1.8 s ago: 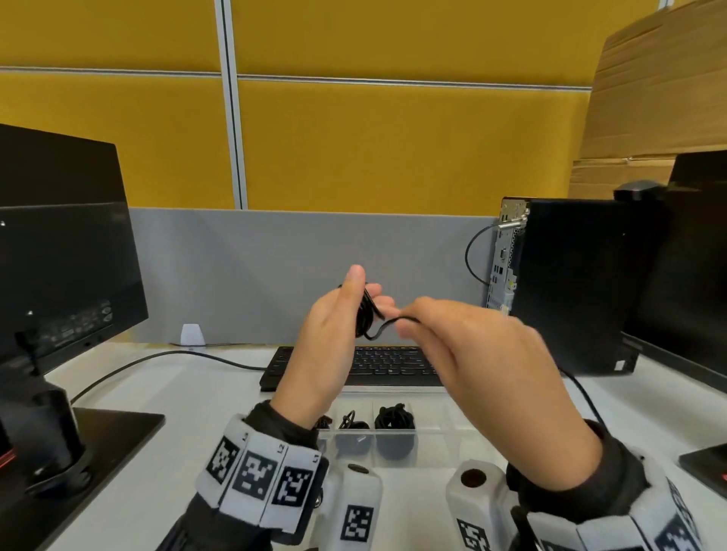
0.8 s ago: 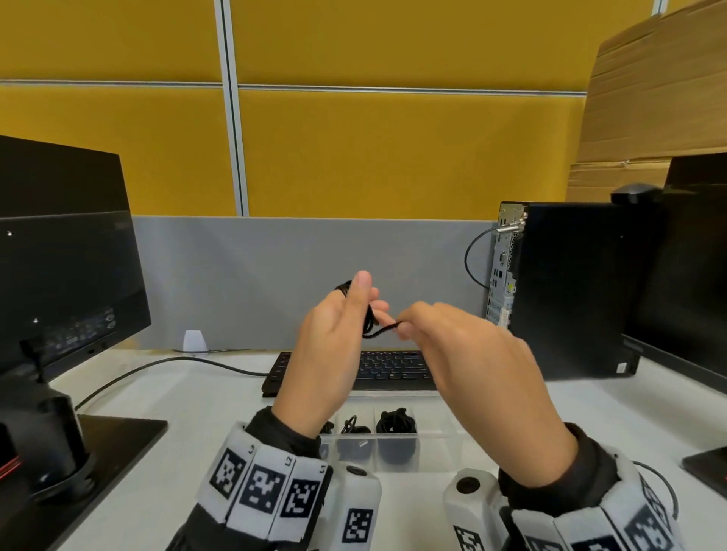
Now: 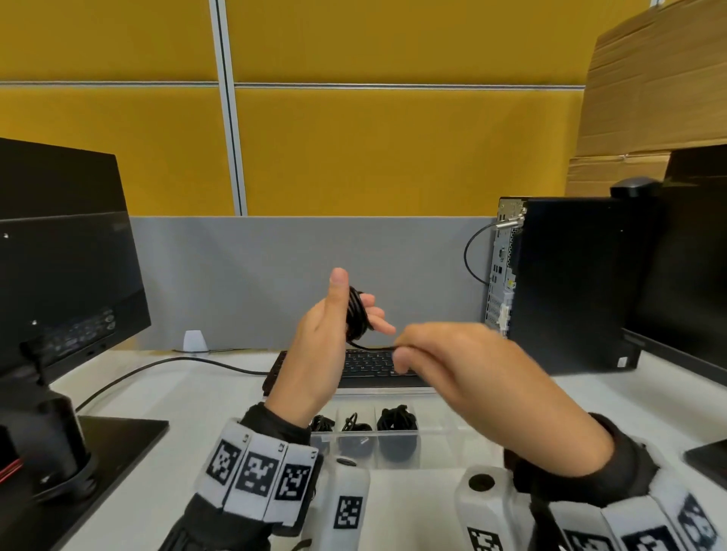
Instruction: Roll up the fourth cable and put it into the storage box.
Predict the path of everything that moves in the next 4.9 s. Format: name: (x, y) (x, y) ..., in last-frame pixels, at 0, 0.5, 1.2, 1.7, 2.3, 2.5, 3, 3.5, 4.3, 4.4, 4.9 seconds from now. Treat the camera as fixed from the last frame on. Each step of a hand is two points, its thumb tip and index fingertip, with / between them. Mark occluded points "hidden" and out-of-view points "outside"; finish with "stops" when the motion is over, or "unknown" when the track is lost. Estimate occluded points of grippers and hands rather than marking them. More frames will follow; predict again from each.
black USB cable (fourth): (357, 316) (395, 327) (384, 339) (402, 335) (406, 324) (405, 316) (388, 315) (400, 324) (389, 329) (390, 330) (403, 338)
left hand: (337, 266)/(395, 314) (395, 290)/(427, 331) (387, 319)/(408, 363) (395, 308)/(385, 358) (408, 313)/(402, 284) (421, 341)/(416, 290) (374, 288)/(386, 315) (390, 285)/(413, 288) (374, 302)/(407, 294) (378, 307)/(408, 298) (398, 313)/(418, 300)
right hand: (390, 347)/(393, 363) (413, 315)/(396, 337) (364, 374)/(371, 309) (374, 346)/(387, 330) (421, 299)/(415, 320) (432, 290)/(443, 338) (414, 302)/(397, 333) (454, 290)/(437, 295) (398, 323)/(384, 319) (396, 327)/(399, 309) (393, 324)/(379, 321)

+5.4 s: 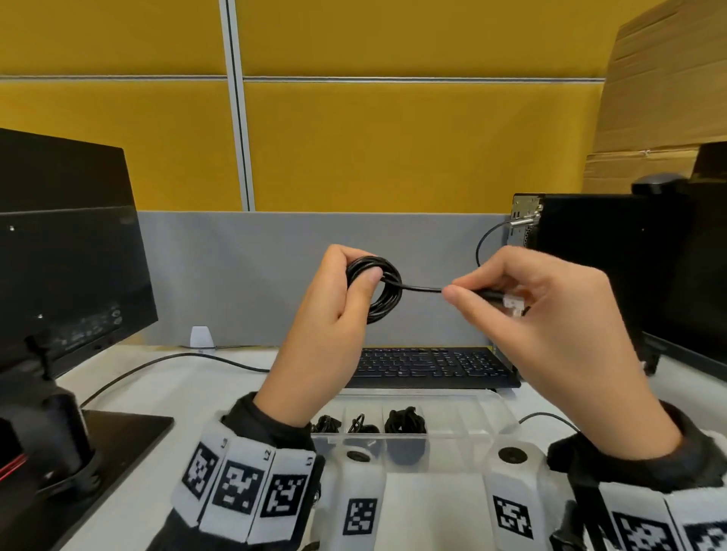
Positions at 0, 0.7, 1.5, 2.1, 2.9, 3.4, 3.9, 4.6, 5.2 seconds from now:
black USB cable (fourth): (378, 289) (403, 305) (402, 310) (413, 317) (385, 289) (358, 299) (354, 287) (398, 313) (436, 360)
left hand: (375, 262)/(387, 268) (399, 276)/(421, 295) (392, 281)/(419, 290) (402, 297)/(413, 307) (380, 275)/(384, 284) (374, 276)/(375, 260) (382, 278)/(379, 246) (432, 312)/(441, 290) (462, 373)/(470, 375)
right hand: (443, 295)/(450, 297) (445, 280)/(423, 289) (425, 290)/(399, 287) (394, 315)/(398, 290) (397, 314)/(408, 312) (374, 348)/(362, 315) (402, 318)/(401, 327) (421, 303)/(409, 296) (439, 351)/(438, 351)

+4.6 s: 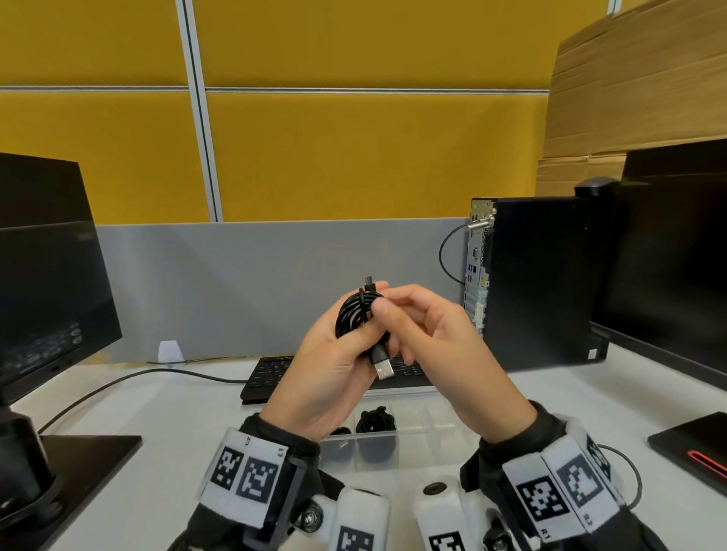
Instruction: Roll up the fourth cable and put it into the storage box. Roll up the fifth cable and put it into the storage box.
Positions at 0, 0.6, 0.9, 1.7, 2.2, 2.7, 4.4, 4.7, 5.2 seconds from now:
black USB cable (fourth): (361, 317) (405, 360) (411, 408) (416, 436) hidden hidden (413, 437) stops
black USB cable (fifth): (632, 468) (632, 468) (632, 468) (632, 468) (592, 492) (549, 518) (345, 331) (342, 344) (383, 275)
left hand: (387, 314)/(397, 293) (425, 370)/(433, 372) (404, 415)/(405, 403) (416, 405)/(401, 443) (468, 445)/(448, 444) (458, 447)/(461, 441) (92, 318)/(100, 328) (111, 318)/(111, 328) (344, 273)/(364, 300)
right hand: (377, 306)/(366, 300) (404, 351)/(405, 350) (404, 394)/(411, 391) (418, 371)/(425, 382) unknown

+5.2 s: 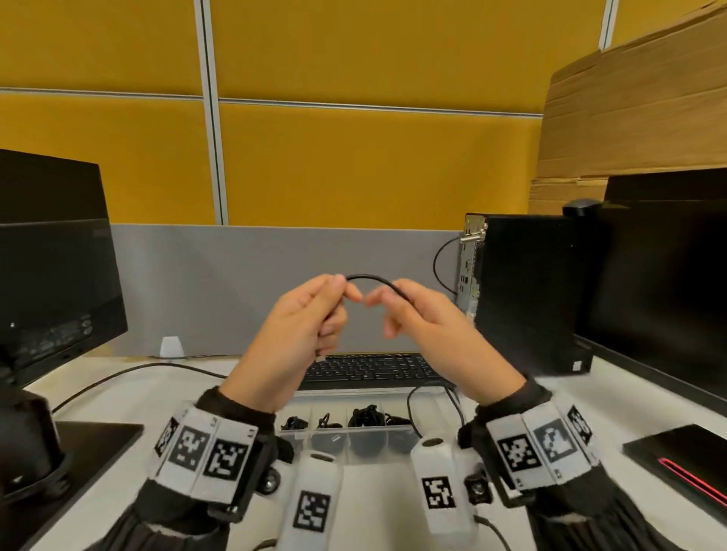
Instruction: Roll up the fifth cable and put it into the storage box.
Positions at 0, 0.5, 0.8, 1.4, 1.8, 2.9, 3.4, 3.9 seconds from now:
black USB cable (fifth): (375, 278) (364, 272) (309, 343) (336, 333) (366, 334) (382, 289) (367, 289) (375, 265)
left hand: (342, 276)/(358, 300) (327, 266)/(354, 285) (307, 271)/(323, 276) (324, 283)/(349, 284) (367, 295)/(393, 347) (314, 296)/(301, 341) (267, 271)/(277, 323) (281, 276)/(285, 331)
right hand: (380, 292)/(363, 295) (388, 291)/(381, 295) (330, 357)/(311, 365) (352, 359)/(337, 372) (383, 295)/(376, 296) (438, 307)/(434, 312) (391, 333)/(392, 344) (428, 313)/(432, 295)

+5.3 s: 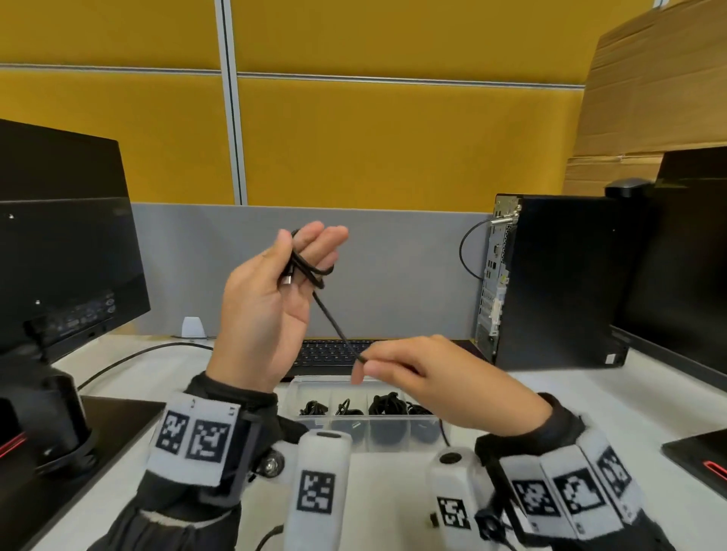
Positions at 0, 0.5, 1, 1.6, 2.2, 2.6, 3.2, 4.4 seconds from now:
black USB cable (fifth): (309, 273) (383, 307) (376, 327) (369, 318) (363, 297) (371, 336) (398, 305) (380, 298)
left hand: (289, 232)/(328, 231) (384, 281)/(395, 319) (391, 284)/(408, 343) (372, 267)/(400, 313) (355, 265)/(389, 278) (381, 309)/(364, 351) (397, 281)/(402, 294) (371, 267)/(397, 267)
right hand: (363, 361)/(353, 383) (400, 296)/(382, 300) (402, 294)/(399, 305) (387, 311)/(389, 327) (367, 332)/(377, 345) (349, 361)/(364, 321) (378, 321)/(393, 303) (425, 276)/(417, 280)

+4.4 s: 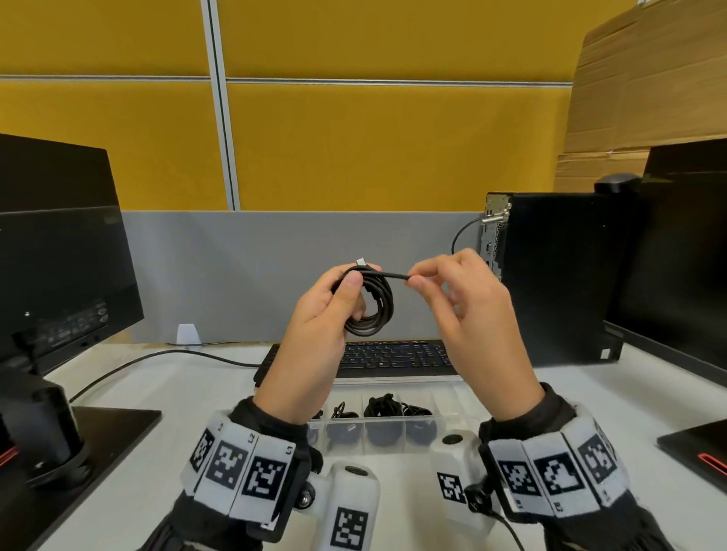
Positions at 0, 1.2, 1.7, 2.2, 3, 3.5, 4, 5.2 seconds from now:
black USB cable (fifth): (368, 301) (362, 300) (350, 300) (364, 304) (357, 307) (352, 299) (351, 293) (432, 341)
left hand: (357, 271)/(384, 270) (352, 276)/(379, 283) (343, 268)/(356, 290) (362, 283)/(375, 280) (373, 289)/(375, 284) (348, 277)/(360, 274) (333, 262)/(350, 266) (423, 340)/(419, 333)
right hand: (412, 277)/(405, 282) (348, 332)/(351, 313) (370, 304)/(374, 305) (381, 316)/(372, 308) (377, 332)/(376, 345) (375, 298)/(355, 324) (388, 289)/(370, 287) (439, 335)/(429, 341)

